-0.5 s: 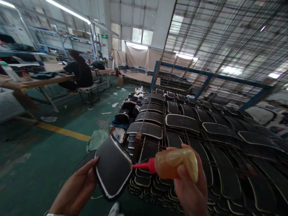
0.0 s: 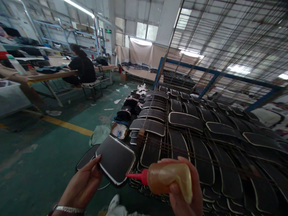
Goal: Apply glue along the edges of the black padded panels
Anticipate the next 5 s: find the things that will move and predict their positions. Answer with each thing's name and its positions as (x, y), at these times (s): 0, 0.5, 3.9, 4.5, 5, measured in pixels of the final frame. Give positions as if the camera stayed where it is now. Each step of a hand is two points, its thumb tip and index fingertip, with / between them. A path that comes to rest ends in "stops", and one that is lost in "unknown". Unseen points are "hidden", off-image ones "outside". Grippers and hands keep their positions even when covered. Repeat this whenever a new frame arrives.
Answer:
glue squeeze bottle with red nozzle: (166, 178) (151, 161) (202, 155) (195, 170) (200, 188)
black padded panel with white edging: (115, 160) (108, 156) (146, 151) (138, 160) (133, 161)
left hand: (102, 158)/(105, 149) (97, 161)/(97, 153) (137, 154)/(145, 145) (143, 152)/(146, 142) (141, 146)/(141, 136)
right hand: (175, 180)/(180, 159) (160, 156)/(156, 150) (212, 153)/(212, 146) (205, 168)/(204, 153) (217, 193)/(214, 164)

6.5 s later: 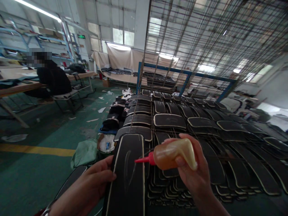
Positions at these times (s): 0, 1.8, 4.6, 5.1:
black padded panel with white edging: (127, 177) hidden (140, 104) (140, 104)
black padded panel with white edging: (71, 181) hidden (61, 182) (53, 174)

